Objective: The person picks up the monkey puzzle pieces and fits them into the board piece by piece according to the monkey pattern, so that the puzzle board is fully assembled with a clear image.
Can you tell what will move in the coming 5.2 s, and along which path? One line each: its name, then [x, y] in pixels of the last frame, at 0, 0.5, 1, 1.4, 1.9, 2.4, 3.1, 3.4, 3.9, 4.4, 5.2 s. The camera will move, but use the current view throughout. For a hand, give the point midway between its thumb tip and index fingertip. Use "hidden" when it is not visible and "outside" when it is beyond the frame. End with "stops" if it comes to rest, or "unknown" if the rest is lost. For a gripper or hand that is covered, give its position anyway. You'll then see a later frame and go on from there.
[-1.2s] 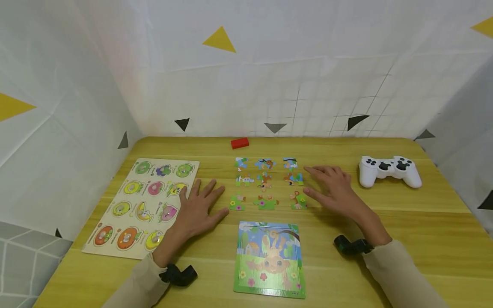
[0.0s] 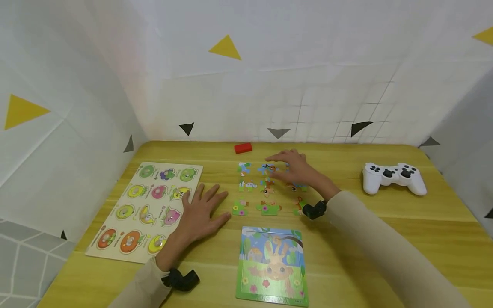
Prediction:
corner puzzle piece with cloud and tree: [245, 169] [245, 169] [245, 169] [245, 169] [244, 168] [245, 167] [246, 165] [246, 164] [249, 169] [252, 176] [253, 205]
right hand: [273, 167] [261, 164] [253, 165] [252, 166] [250, 168] [250, 168] [254, 163] [253, 161] [255, 164] [258, 169] [259, 199]

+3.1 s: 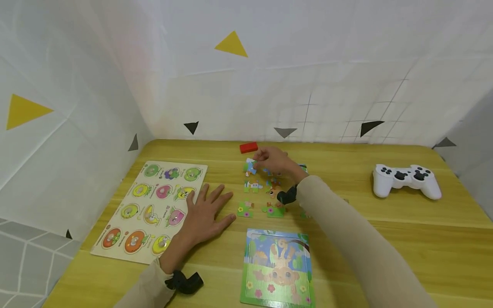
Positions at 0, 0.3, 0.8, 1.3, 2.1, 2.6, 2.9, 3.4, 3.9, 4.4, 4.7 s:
corner puzzle piece with cloud and tree: [251, 166] [251, 165] [254, 170] [257, 177] [259, 208] [257, 228] [258, 236] [259, 239] stops
right hand: [259, 163] [258, 161] [260, 164] [264, 170] [265, 201] [263, 222] [265, 228] [266, 237] [266, 245] stops

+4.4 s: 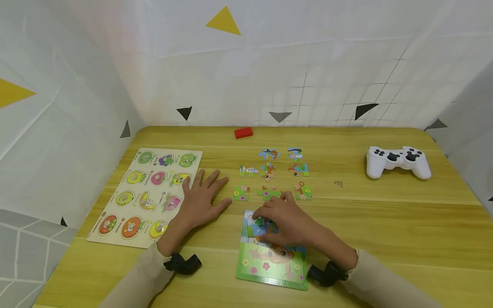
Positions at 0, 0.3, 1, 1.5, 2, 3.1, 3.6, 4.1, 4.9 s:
left hand: [234, 189] [234, 189] [234, 188] [244, 200] [250, 231] stops

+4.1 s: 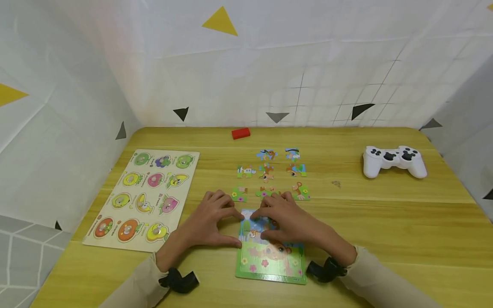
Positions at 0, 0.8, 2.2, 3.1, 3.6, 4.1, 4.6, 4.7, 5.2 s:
right hand: [261, 229] [260, 228] [285, 180] [284, 157] [278, 153] stops

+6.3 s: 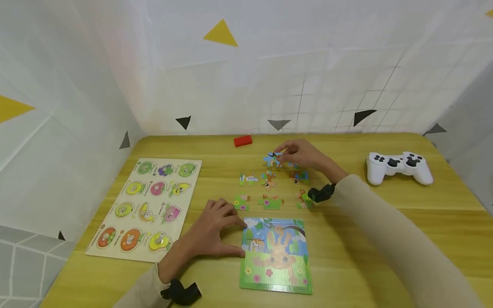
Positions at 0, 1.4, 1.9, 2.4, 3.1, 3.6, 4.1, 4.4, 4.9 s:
puzzle piece with branch and monkey: [273, 160] [272, 181] [271, 200] [271, 221] [270, 228] stops
right hand: [282, 156] [282, 177] [281, 195] [279, 216] [278, 225] [278, 233] stops

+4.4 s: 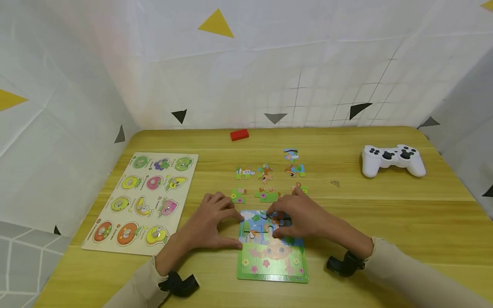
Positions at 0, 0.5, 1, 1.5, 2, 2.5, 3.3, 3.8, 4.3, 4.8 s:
right hand: [274, 227] [273, 229] [273, 228] [274, 229] [271, 232] [270, 233] [269, 233] [272, 224] [291, 182] [306, 156]

